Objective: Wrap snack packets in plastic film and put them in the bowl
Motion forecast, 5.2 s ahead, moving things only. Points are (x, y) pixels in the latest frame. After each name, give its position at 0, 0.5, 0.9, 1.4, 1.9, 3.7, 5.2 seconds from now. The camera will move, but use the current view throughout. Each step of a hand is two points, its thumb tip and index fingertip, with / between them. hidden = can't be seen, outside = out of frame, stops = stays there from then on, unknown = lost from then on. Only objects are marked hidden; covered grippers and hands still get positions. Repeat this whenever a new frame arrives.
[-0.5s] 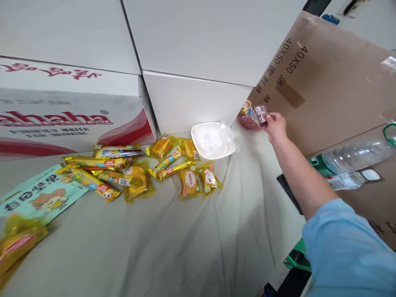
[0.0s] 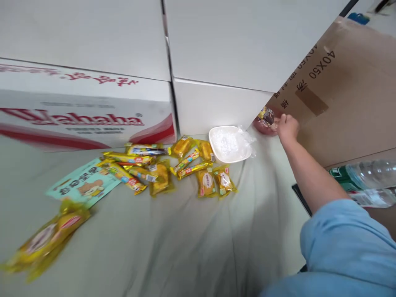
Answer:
small brown snack packet: (269, 117) (273, 126) (273, 126) (273, 126) (273, 126) hidden hidden
round white paper bowl: hidden outside outside outside outside (162, 296) hidden
right hand: (282, 117)/(277, 122) (266, 132)/(264, 130) (244, 210)/(239, 195) (249, 218)/(243, 205) (226, 263)/(218, 245) (221, 118)/(228, 121) (262, 208)/(253, 198)

